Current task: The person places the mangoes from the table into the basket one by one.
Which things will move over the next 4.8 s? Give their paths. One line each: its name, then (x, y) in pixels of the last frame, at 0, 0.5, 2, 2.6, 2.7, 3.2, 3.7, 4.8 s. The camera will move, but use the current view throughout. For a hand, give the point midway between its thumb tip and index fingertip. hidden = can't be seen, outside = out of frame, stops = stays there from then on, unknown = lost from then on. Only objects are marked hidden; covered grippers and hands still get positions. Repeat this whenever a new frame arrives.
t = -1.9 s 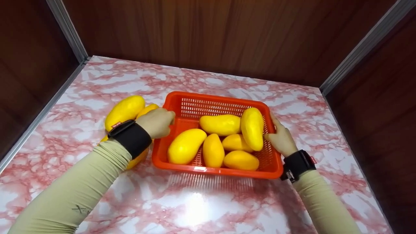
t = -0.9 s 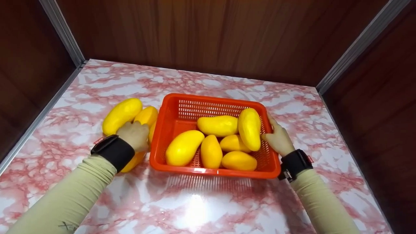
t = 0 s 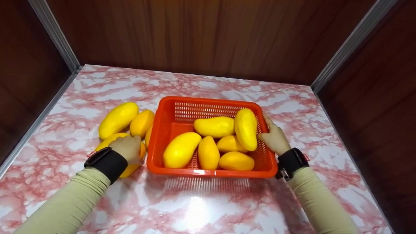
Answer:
orange-yellow mango: (133, 162) (132, 163) (162, 120) (186, 137) (188, 138) (196, 147) (198, 150) (195, 151)
left hand: (143, 153) (145, 150) (168, 117) (192, 132) (194, 134) (204, 139) (206, 144) (182, 129)

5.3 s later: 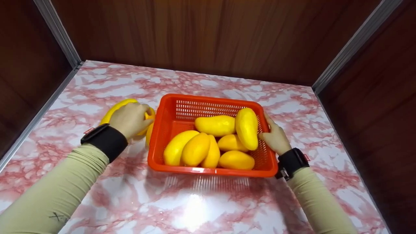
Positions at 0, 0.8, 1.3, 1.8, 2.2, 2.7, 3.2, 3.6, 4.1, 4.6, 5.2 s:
orange-yellow mango: (114, 143) (119, 141) (121, 141) (127, 142) (127, 144) (131, 130) (141, 112) (154, 107) (178, 111) (187, 117) (191, 119)
left hand: (154, 116) (127, 135) (126, 137) (134, 135) (136, 137) (139, 124) (144, 108) (159, 105) (183, 111) (190, 116) (193, 114)

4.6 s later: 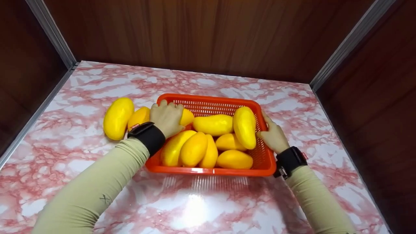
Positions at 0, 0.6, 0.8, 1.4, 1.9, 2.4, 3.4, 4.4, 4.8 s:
orange-yellow mango: (183, 117) (188, 119) (191, 119) (194, 119) (195, 118) (194, 118) (183, 122) stops
left hand: (187, 116) (190, 113) (192, 113) (194, 112) (193, 110) (193, 112) (166, 103) (151, 113) (154, 116)

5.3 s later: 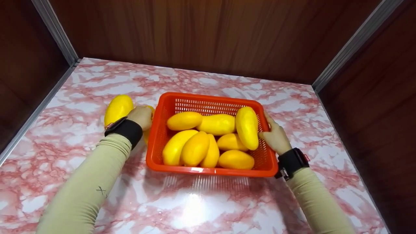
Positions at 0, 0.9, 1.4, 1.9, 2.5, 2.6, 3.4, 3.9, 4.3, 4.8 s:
orange-yellow mango: (146, 136) (146, 138) (143, 138) (139, 129) (138, 114) (139, 112) (165, 110) (172, 120) (173, 125) (172, 126)
left hand: (156, 118) (158, 122) (155, 121) (149, 114) (147, 98) (147, 96) (174, 94) (183, 107) (184, 111) (183, 111)

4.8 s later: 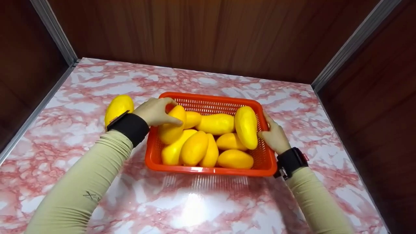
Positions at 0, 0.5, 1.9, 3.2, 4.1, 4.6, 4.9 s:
left hand: (182, 111) (172, 101) (148, 105) (147, 111) stops

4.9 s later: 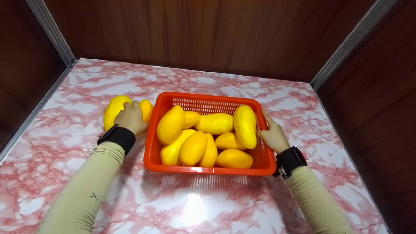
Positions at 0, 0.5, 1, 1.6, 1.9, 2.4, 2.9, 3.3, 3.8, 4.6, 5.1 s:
small orange-yellow mango: (145, 111) (142, 103) (143, 95) (156, 89) (182, 92) (205, 107) (213, 115) (217, 122) (217, 126) (216, 128) (213, 127)
left hand: (145, 113) (145, 105) (145, 95) (159, 88) (183, 91) (203, 104) (214, 109) (220, 112) (220, 117) (218, 120) (208, 114)

